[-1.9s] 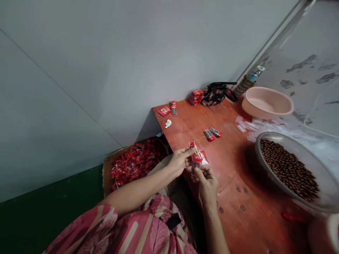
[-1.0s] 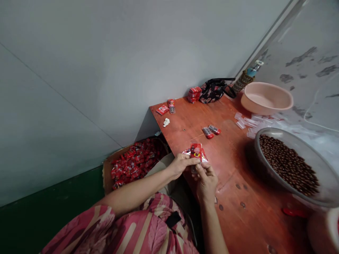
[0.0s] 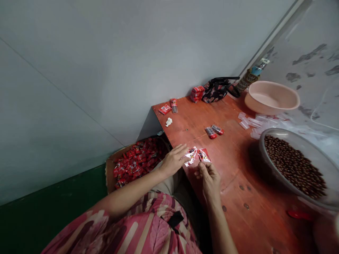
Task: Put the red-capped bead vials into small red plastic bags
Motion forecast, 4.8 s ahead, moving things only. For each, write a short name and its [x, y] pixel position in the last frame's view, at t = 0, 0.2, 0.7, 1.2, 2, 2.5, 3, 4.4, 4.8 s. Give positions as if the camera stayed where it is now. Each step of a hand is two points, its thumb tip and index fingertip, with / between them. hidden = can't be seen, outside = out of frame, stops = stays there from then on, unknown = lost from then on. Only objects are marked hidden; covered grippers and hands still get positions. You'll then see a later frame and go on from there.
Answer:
small red plastic bag: hidden hidden [192, 156] [193, 153] [185, 144] [194, 149] [198, 151] [194, 156] [196, 150]
red-capped bead vial: [211, 133] [211, 133] [211, 133] [211, 133] [215, 148] [196, 161] [197, 162] [191, 168] [195, 162]
left hand: [190, 159]/[190, 150] [193, 156]/[197, 153] [193, 152]/[196, 153] [196, 153]/[194, 158] [186, 142]/[184, 145] [196, 148]/[194, 153] [202, 159]/[198, 163] [198, 160]/[192, 167] [197, 153]/[196, 161]
right hand: [201, 164]/[200, 164] [202, 164]/[201, 165] [202, 157]/[202, 156] [197, 151]/[198, 146] [211, 151]/[211, 153] [192, 166]/[192, 167] [195, 167]/[193, 169] [211, 158]/[210, 154] [195, 169]/[194, 168]

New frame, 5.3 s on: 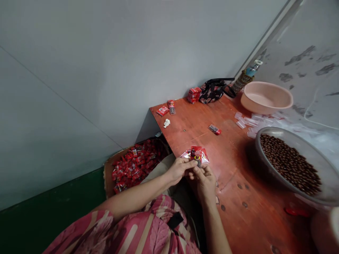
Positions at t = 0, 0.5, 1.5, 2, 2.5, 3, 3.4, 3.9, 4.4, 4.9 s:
small red plastic bag: hidden hidden [193, 157] [181, 149] [179, 145] [174, 143] [178, 142] [184, 141] [185, 144] [186, 147]
red-capped bead vial: [215, 130] [215, 130] [215, 130] [212, 128] [214, 139] [206, 134] [188, 153] [187, 153] [187, 155] [188, 158]
left hand: [196, 162]/[197, 168] [165, 155]/[167, 155] [194, 156]/[192, 161] [184, 147]/[182, 152] [180, 143]/[180, 145] [174, 139]/[175, 141] [178, 140]/[178, 142] [188, 145]/[188, 146] [190, 150]/[190, 153] [191, 152]/[191, 157]
right hand: [194, 167]/[198, 166] [205, 160]/[207, 158] [196, 153]/[197, 148] [214, 130]/[211, 127] [214, 138]/[222, 140] [205, 138]/[205, 142] [189, 161]/[189, 161] [188, 161]/[187, 161] [187, 162]/[188, 165] unknown

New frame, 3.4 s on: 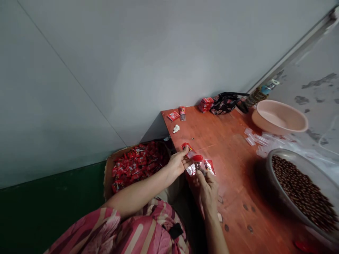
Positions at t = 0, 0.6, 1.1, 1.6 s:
small red plastic bag: [188, 150] [195, 150] [195, 153] [197, 156]
left hand: [188, 148]/[188, 150] [199, 155]/[199, 156] [201, 160]/[200, 163] [202, 163]/[201, 168]

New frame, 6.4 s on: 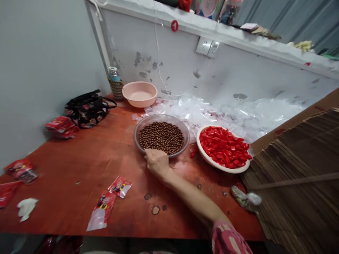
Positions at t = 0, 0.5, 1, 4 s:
gray bowl of brown beads: [162, 137] [160, 174] stops
loose red caps: [193, 152] [193, 152] [187, 153] [165, 163]
right hand: [147, 156]/[147, 155] [169, 162]/[162, 154] [188, 154]/[185, 156] [171, 136]/[168, 129]

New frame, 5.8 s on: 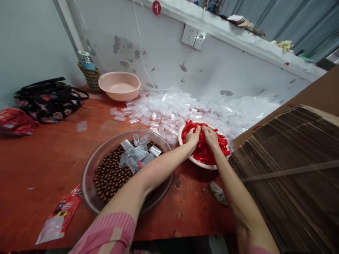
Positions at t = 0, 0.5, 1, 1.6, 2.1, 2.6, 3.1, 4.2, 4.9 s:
gray bowl of brown beads: [127, 173] [127, 173] [127, 173] [140, 174] [143, 174] [145, 173] [148, 172] stops
stack of red plastic bags: [57, 220] [57, 220] [62, 215] [68, 209] [93, 208] [85, 215] stops
handful of red caps: [201, 138] [188, 130] [153, 156] [157, 146] stops
clear plastic vial: [82, 126] [82, 126] [82, 126] [82, 126] [82, 126] [62, 129] [91, 166] [129, 191] [126, 186]
right hand: [204, 126]/[201, 130] [191, 128]/[188, 123] [145, 148]/[145, 138] [130, 218]/[137, 211] unknown

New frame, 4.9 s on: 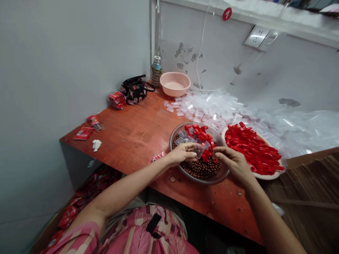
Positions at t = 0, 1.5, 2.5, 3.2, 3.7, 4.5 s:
clear plastic vial: [198, 150] [195, 150] [196, 155] [195, 160] [194, 155] [193, 151]
left hand: [200, 155]/[202, 147] [201, 153]/[202, 150] [200, 158]/[204, 152] [197, 160]/[201, 162] [199, 159]/[202, 159] [196, 146]/[196, 143]
right hand: [215, 155]/[212, 152] [219, 158]/[218, 158] [207, 153]/[205, 147] [201, 159]/[201, 160] [203, 158]/[194, 142] [189, 153]/[198, 135]

